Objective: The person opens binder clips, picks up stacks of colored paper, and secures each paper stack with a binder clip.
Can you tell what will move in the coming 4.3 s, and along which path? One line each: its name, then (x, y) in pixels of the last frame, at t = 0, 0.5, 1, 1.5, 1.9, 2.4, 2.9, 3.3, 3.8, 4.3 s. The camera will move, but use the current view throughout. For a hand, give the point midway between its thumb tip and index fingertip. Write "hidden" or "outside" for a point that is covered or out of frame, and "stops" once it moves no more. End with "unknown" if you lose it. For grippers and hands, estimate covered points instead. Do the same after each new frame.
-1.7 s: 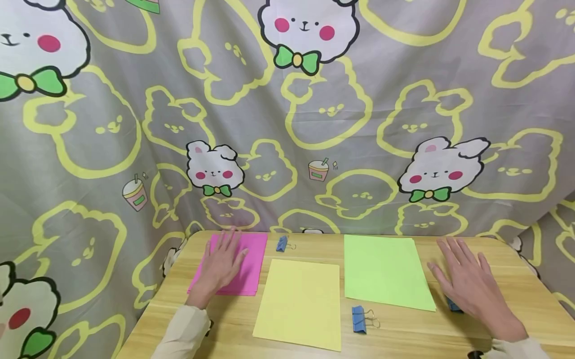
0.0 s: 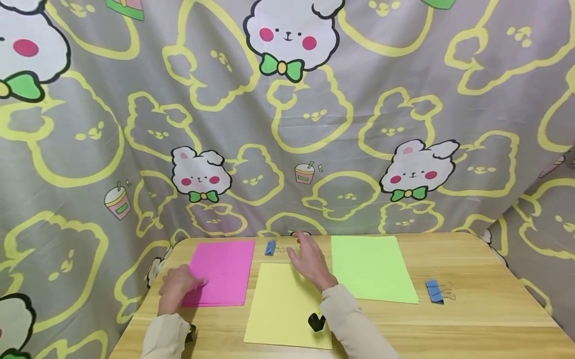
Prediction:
pink paper stack: (220, 271) (220, 271) (220, 271) (220, 271) (220, 271) (222, 273) (223, 272) (224, 267) (211, 241) (216, 238)
blue binder clip: (270, 247) (270, 247) (270, 247) (270, 249) (274, 238) (305, 250) (351, 266) (379, 269) (406, 269) (417, 269)
left hand: (195, 281) (195, 280) (194, 279) (194, 279) (193, 278) (186, 275) (195, 271) (195, 267) (192, 255) (199, 257)
right hand: (290, 243) (282, 241) (279, 237) (279, 245) (280, 238) (304, 244) (355, 256) (390, 261) (422, 264) (424, 264)

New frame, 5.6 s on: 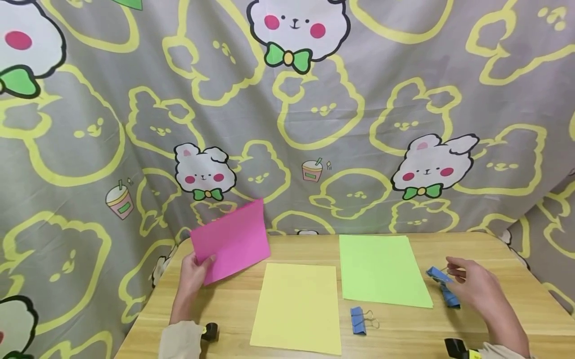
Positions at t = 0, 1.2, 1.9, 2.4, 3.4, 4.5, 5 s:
pink paper stack: (231, 241) (263, 238) (285, 247) (290, 249) (305, 256) (311, 260) (315, 261)
blue binder clip: (439, 275) (405, 264) (392, 261) (382, 260) (367, 258) (359, 260) (355, 261)
left hand: (212, 256) (241, 252) (263, 257) (268, 258) (282, 266) (289, 269) (293, 269)
right hand: (451, 272) (420, 262) (408, 256) (398, 259) (383, 258) (376, 260) (371, 260)

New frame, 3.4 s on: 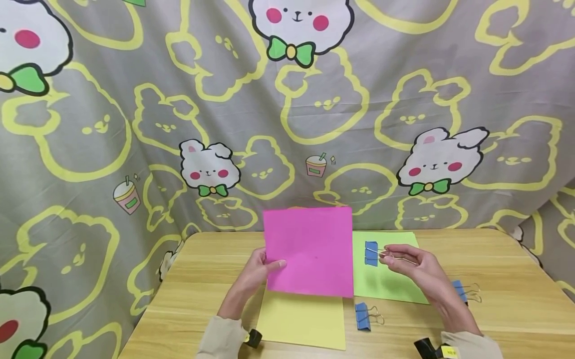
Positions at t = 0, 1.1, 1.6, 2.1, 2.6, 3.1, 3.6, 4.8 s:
pink paper stack: (309, 251) (316, 255) (319, 256) (319, 256) (318, 254) (327, 268) (326, 299) (260, 264)
blue binder clip: (372, 253) (363, 255) (359, 257) (358, 257) (357, 253) (361, 255) (345, 271) (268, 226)
left hand: (286, 261) (293, 265) (297, 264) (297, 265) (297, 265) (289, 259) (295, 270) (233, 241)
right hand: (388, 254) (380, 255) (376, 256) (374, 256) (373, 252) (376, 246) (355, 257) (368, 298)

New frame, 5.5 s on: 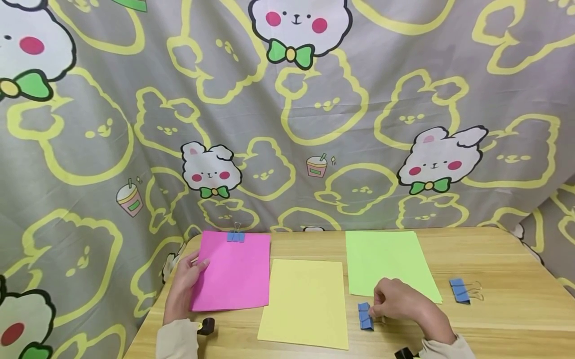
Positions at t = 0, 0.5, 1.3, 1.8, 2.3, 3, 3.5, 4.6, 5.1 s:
blue binder clip: (366, 316) (370, 309) (378, 292) (383, 286) (385, 279) (384, 262) (397, 270) (410, 280) (412, 281)
left hand: (204, 258) (202, 264) (201, 266) (206, 264) (249, 252) (299, 264) (312, 273) (308, 277) (308, 280)
right hand: (376, 317) (379, 305) (383, 286) (389, 277) (392, 270) (389, 256) (396, 263) (408, 271) (410, 272)

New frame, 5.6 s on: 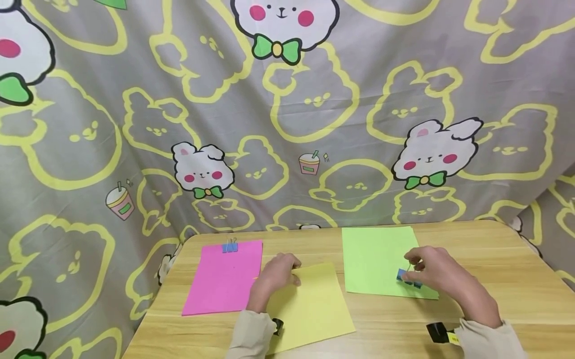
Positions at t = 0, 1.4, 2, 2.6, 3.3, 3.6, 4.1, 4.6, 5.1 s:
yellow paper stack: (307, 304) (294, 238) (295, 238) (296, 237) (306, 245) (312, 248) (316, 250) (322, 251) (326, 251)
blue binder clip: (409, 278) (402, 276) (399, 276) (399, 283) (395, 260) (389, 252) (386, 246) (383, 243) (381, 243)
left hand: (296, 279) (279, 245) (281, 244) (281, 246) (290, 252) (294, 253) (298, 254) (303, 254) (307, 255)
right hand: (407, 269) (403, 270) (401, 272) (401, 279) (402, 260) (401, 253) (399, 245) (398, 239) (397, 238)

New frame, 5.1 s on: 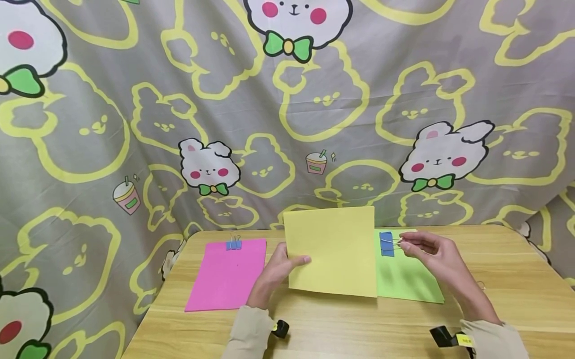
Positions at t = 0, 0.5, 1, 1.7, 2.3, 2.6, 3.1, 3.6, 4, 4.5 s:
yellow paper stack: (332, 251) (332, 251) (334, 251) (335, 251) (334, 251) (336, 251) (340, 272) (343, 305) (337, 313) (328, 303)
blue binder clip: (387, 244) (384, 246) (376, 246) (374, 246) (373, 246) (374, 245) (372, 256) (361, 275) (355, 281) (341, 270)
left hand: (311, 255) (313, 254) (314, 255) (315, 255) (316, 256) (315, 254) (303, 255) (324, 275) (327, 274) (316, 262)
right hand: (404, 240) (400, 242) (393, 243) (390, 242) (390, 241) (390, 241) (386, 246) (370, 260) (360, 267) (372, 260)

